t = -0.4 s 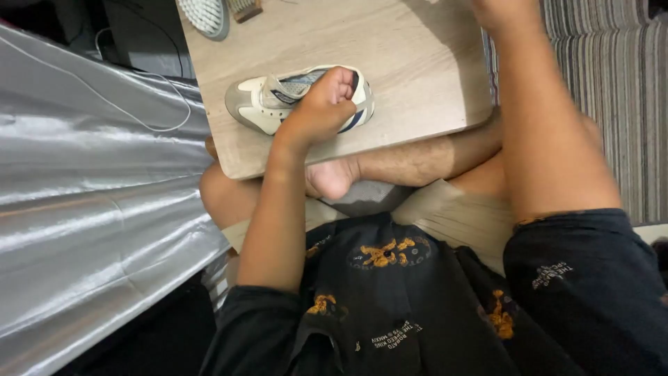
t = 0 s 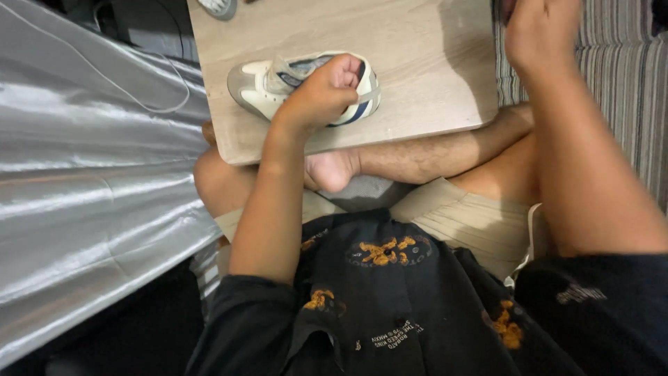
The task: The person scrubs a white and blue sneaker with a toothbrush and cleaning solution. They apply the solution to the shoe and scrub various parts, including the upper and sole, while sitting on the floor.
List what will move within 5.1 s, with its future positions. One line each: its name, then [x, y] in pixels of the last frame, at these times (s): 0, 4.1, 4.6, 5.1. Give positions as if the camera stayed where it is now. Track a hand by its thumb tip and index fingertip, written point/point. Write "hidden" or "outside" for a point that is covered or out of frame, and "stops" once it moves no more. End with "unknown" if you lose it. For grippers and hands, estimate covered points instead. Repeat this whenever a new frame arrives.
blue toothbrush: hidden hidden [410, 55] [392, 67]
left hand: [352, 100]/[369, 81] [358, 81]/[361, 63] stops

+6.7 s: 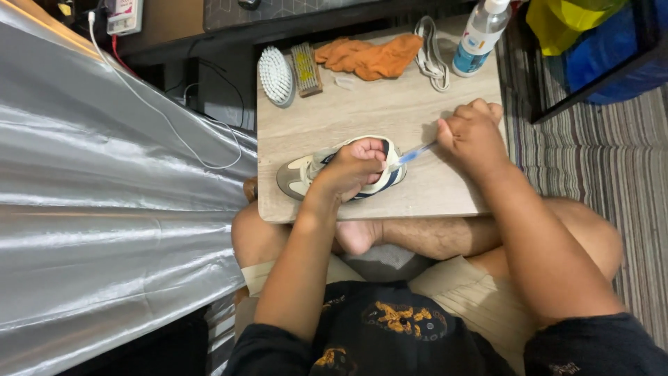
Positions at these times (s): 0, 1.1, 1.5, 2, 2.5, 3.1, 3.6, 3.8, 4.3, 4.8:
blue toothbrush: [443, 140] [442, 140] [443, 139] [445, 141] [443, 142] [427, 150] [422, 154] [443, 144] stops
right hand: [434, 125]/[450, 140] [434, 125]/[449, 140] [433, 124]/[448, 138] [437, 124]/[452, 137] [435, 125]/[450, 138] [422, 131]/[432, 143] [416, 137]/[431, 147] [435, 126]/[450, 137] [429, 128]/[444, 140] [430, 128]/[445, 140]

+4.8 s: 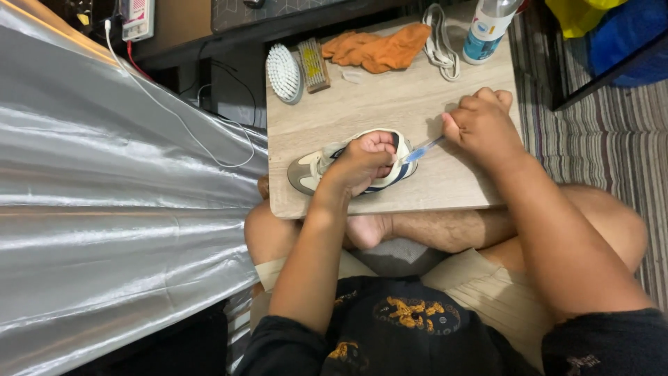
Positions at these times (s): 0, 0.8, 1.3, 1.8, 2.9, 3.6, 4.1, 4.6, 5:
white and blue sneaker: [352, 164] [352, 164] [354, 163] [355, 164] [354, 164] [338, 170] stops
clear spray bottle with blue label: [492, 20] [492, 20] [492, 20] [492, 20] [492, 20] [492, 20] [492, 20] [472, 30] [446, 207]
left hand: [393, 162]/[396, 144] [395, 161]/[397, 144] [394, 160]/[397, 145] [395, 160]/[397, 146] [394, 161]/[398, 143] [382, 162]/[379, 143] stops
right hand: [439, 118]/[456, 130] [433, 121]/[448, 131] [443, 114]/[454, 130] [447, 112]/[460, 127] [430, 118]/[449, 128] [437, 140]/[445, 130] [493, 28]/outside [485, 14]/outside [444, 144]/[431, 142]

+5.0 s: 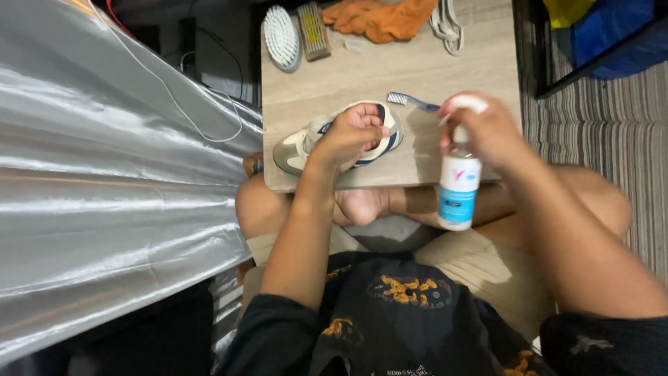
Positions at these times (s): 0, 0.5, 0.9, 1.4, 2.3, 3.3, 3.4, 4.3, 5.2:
blue toothbrush: [434, 109] [434, 109] [434, 109] [434, 109] [434, 109] [446, 115] [433, 118] [440, 119] [446, 112]
clear spray bottle with blue label: [460, 170] [430, 178] [431, 179] [442, 173] [486, 37] stops
right hand: [450, 114]/[437, 112] [405, 118]/[400, 139] [397, 108]/[402, 151] [404, 106]/[409, 141] [489, 28]/outside [434, 105]/[443, 125] [422, 106]/[431, 125] [430, 104]/[439, 122] [431, 102]/[441, 116]

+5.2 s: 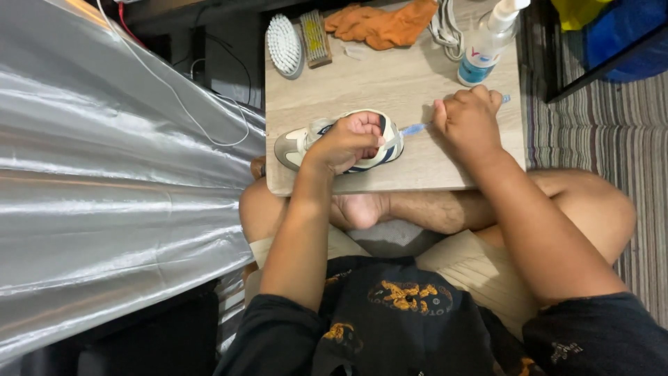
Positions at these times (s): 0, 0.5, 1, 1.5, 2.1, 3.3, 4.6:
blue toothbrush: [447, 118] [437, 120] [427, 126] [413, 131] [429, 123] [423, 127] [434, 121]
right hand: [431, 108]/[442, 121] [424, 109]/[435, 123] [415, 113]/[425, 125] [401, 118]/[414, 131] [414, 110]/[428, 121] [408, 114]/[420, 127] [419, 110]/[432, 123]

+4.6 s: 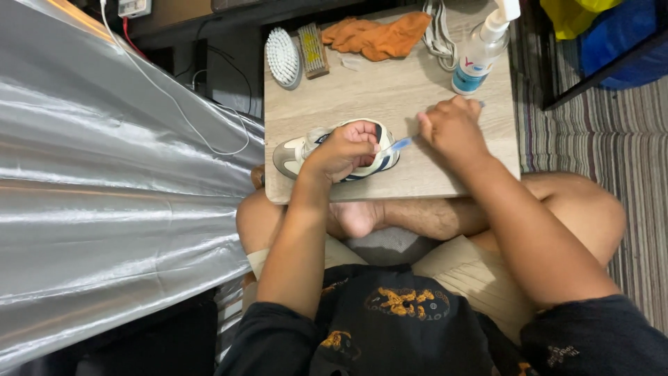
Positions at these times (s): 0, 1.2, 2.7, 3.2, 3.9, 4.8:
blue toothbrush: [430, 129] [432, 127] [414, 135] [410, 139] [428, 125] [408, 138]
right hand: [416, 119]/[429, 131] [418, 118]/[431, 128] [400, 123]/[414, 131] [395, 125]/[410, 137] [411, 119]/[425, 131] [393, 127]/[408, 137]

